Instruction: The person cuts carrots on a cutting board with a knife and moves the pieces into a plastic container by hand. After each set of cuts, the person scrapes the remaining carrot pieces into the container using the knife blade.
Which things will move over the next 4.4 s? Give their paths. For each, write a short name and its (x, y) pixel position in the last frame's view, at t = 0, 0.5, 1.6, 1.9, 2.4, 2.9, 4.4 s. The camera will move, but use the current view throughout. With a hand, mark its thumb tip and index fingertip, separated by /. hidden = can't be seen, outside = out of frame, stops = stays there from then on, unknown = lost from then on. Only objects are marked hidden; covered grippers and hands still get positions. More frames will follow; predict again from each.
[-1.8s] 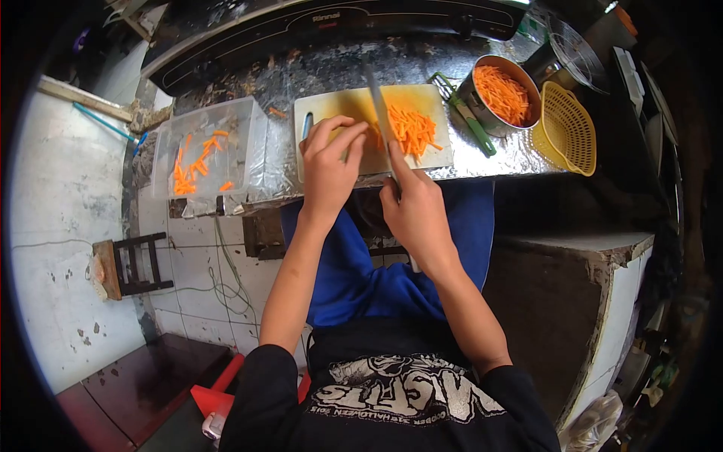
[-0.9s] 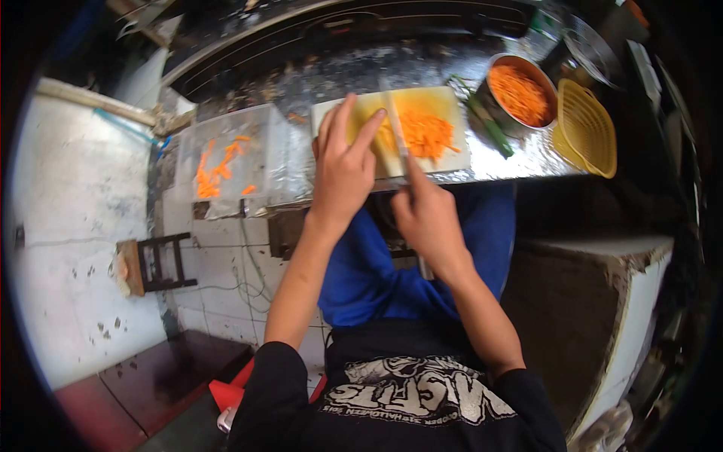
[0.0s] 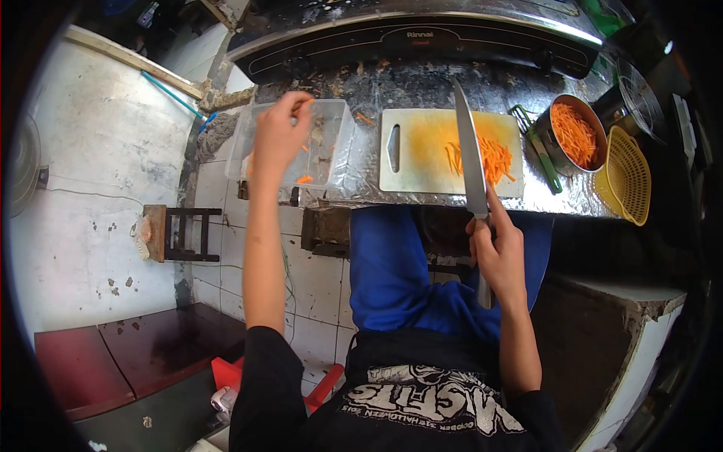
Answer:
large steel kitchen knife: (476, 188) (478, 190) (466, 190) (467, 191) (467, 191) (442, 179) (429, 164)
small carrot piece: (305, 104) hidden (435, 156) (432, 155) (427, 154) stops
left hand: (310, 108)/(310, 101) (426, 151)/(413, 149) (429, 161)/(427, 153) (422, 157)/(419, 153) (427, 163)/(421, 143) (422, 165)/(420, 150) (417, 167)/(419, 157)
right hand: (479, 225)/(484, 186) (480, 229)/(486, 193) (469, 227)/(473, 190) (470, 227)/(475, 190) (469, 227)/(473, 190) (443, 214)/(454, 173) (429, 205)/(443, 164)

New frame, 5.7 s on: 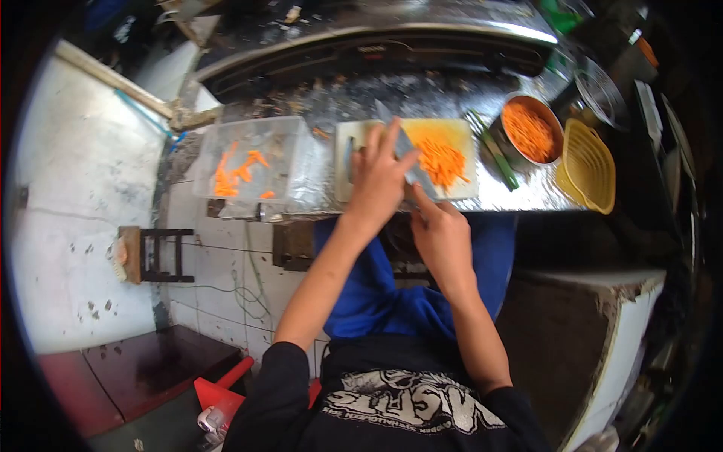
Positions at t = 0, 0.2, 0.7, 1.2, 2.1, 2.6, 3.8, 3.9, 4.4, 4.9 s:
large steel kitchen knife: (417, 175) (417, 170) (424, 174) (421, 177) (426, 178) (426, 179) (407, 187) (406, 190) (407, 189) (411, 186)
small carrot piece: hidden hidden hidden hidden (333, 135) (383, 160) (384, 163) (384, 166) (392, 171) (387, 172)
left hand: (400, 173)/(416, 154) (412, 179)/(430, 155) (265, 150)/(261, 128) (249, 178)/(243, 163) (337, 143)/(339, 126) (390, 167)/(390, 151) (375, 173)/(372, 164) (377, 174)/(374, 169) (388, 189)/(388, 182) (381, 180)/(382, 169)
right hand: (419, 215)/(416, 186) (420, 212)/(416, 181) (434, 199)/(435, 169) (431, 201)/(432, 172) (433, 203)/(436, 169) (432, 205)/(438, 174) (412, 211)/(418, 178) (411, 214)/(416, 182) (411, 215)/(418, 183) (416, 211)/(420, 181)

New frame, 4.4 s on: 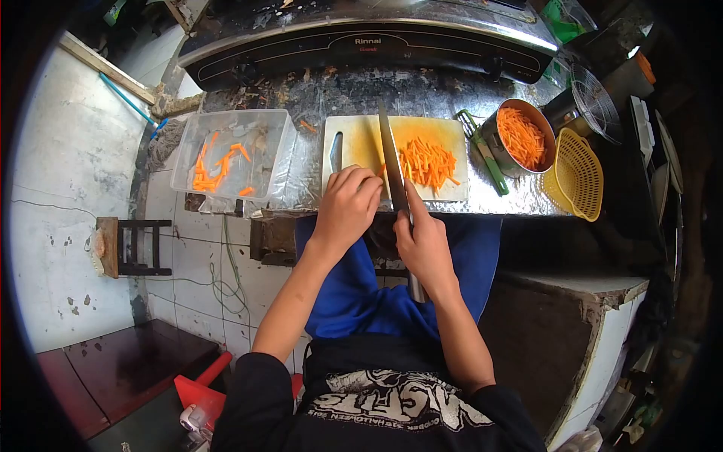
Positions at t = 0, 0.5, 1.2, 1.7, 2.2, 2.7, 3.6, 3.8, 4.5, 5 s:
large steel kitchen knife: (396, 190) (401, 187) (405, 188) (406, 191) (392, 190) (381, 189) (379, 186) (377, 186) (377, 167) (383, 167)
small carrot piece: (382, 171) (377, 171) (384, 165) (370, 164) stops
left hand: (377, 189)/(377, 182) (370, 179)/(372, 167) (375, 172)/(373, 161) (369, 174)/(366, 162) (363, 168)/(365, 153) (363, 171)/(366, 157) (363, 169)/(364, 155) (362, 169)/(363, 157) (362, 169)/(364, 159) (364, 159)/(365, 151)
right hand: (400, 217)/(408, 184) (406, 213)/(411, 182) (410, 216)/(414, 185) (410, 219)/(415, 186) (393, 220)/(406, 184) (378, 221)/(393, 184) (377, 219)/(392, 181) (373, 222)/(389, 182) (371, 198)/(390, 161) (381, 199)/(399, 159)

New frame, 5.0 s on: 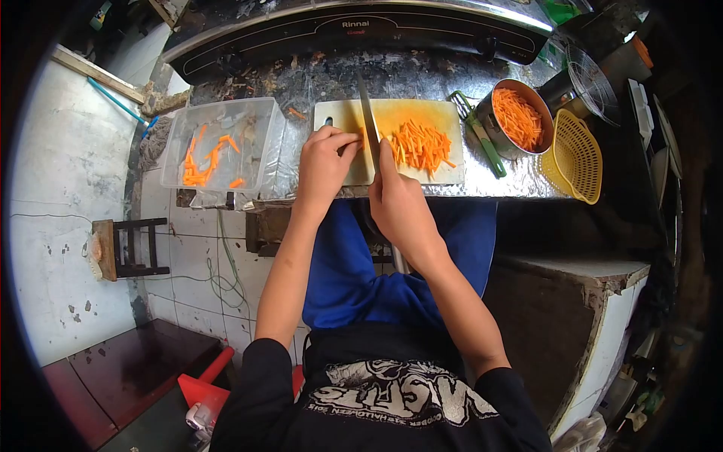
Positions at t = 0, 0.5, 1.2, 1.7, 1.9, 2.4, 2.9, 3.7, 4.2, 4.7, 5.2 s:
large steel kitchen knife: (375, 151) (367, 158) (389, 152) (399, 163) (400, 166) (394, 172) (388, 171) (402, 170) (407, 169) (413, 171) (381, 178)
small carrot piece: hidden hidden hidden hidden hidden hidden hidden (218, 131) (346, 128) (363, 157) (366, 151)
left hand: (355, 143)/(356, 135) (353, 143)/(352, 136) (366, 145)/(366, 138) (370, 146)/(396, 132) (377, 150)/(403, 138) (297, 139)/(307, 107) (210, 159)/(207, 152) (219, 137)/(214, 132) (335, 132)/(343, 118) (354, 157)/(357, 137) (358, 165)/(353, 146)
right hand: (374, 184)/(391, 142) (362, 203)/(381, 161) (379, 194)/(399, 152) (394, 206)/(399, 169) (394, 210)/(397, 172) (395, 204)/(403, 167) (392, 203)/(399, 165) (404, 204)/(412, 167) (408, 202)/(417, 165) (415, 201)/(425, 167) (385, 215)/(393, 173)

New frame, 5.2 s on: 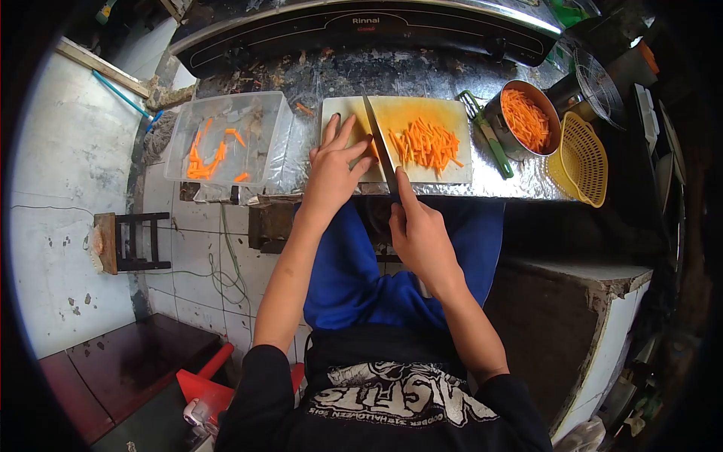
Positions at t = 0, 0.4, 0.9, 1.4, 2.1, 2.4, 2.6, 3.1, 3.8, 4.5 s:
large steel kitchen knife: (390, 175) (388, 178) (382, 168) (382, 146) (421, 161) (443, 176) (451, 179) (457, 180) stops
small carrot piece: (374, 148) (373, 150) hidden hidden (379, 131) (393, 122) hidden hidden hidden hidden
left hand: (365, 162)/(361, 142) (368, 163)/(363, 150) (365, 162)/(364, 157) (367, 161)/(364, 151) (372, 130)/(369, 117) (383, 123)/(382, 115) (391, 121)/(393, 114) (386, 124)/(404, 109) (243, 125)/(241, 111) (235, 109)/(236, 104)
right hand: (393, 213)/(402, 170) (393, 218)/(401, 174) (390, 212)/(396, 166) (388, 179)/(395, 135) (425, 195)/(435, 151) (446, 206)/(457, 166) (452, 210)/(465, 170) (456, 210)/(469, 172) (455, 217)/(462, 177) (458, 220)/(467, 178)

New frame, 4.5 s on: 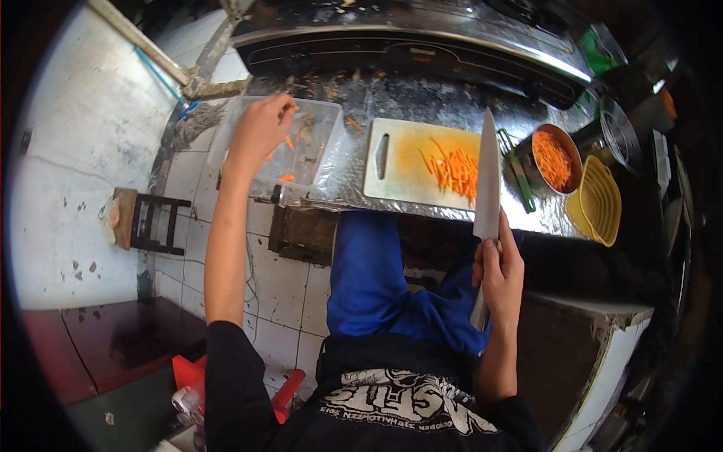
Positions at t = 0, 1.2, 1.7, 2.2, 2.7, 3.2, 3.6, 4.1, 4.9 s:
large steel kitchen knife: (487, 212) (435, 199) (432, 200) (433, 188) (426, 187) (426, 181) (438, 162) (460, 176) (439, 167)
left hand: (293, 113)/(295, 109) (414, 187)/(413, 174) (412, 187)/(413, 175) (413, 186)/(413, 178) (413, 186)/(413, 180) (414, 186)/(413, 179) (416, 185)/(416, 176) (428, 175)/(440, 160) (432, 182)/(450, 166)
right hand: (487, 244)/(498, 208) (436, 245)/(449, 205) (430, 250)/(446, 207) (434, 226)/(445, 187) (426, 226)/(438, 188) (431, 220)/(438, 183) (437, 199)/(452, 162) (456, 217)/(460, 183) (445, 215)/(445, 182)

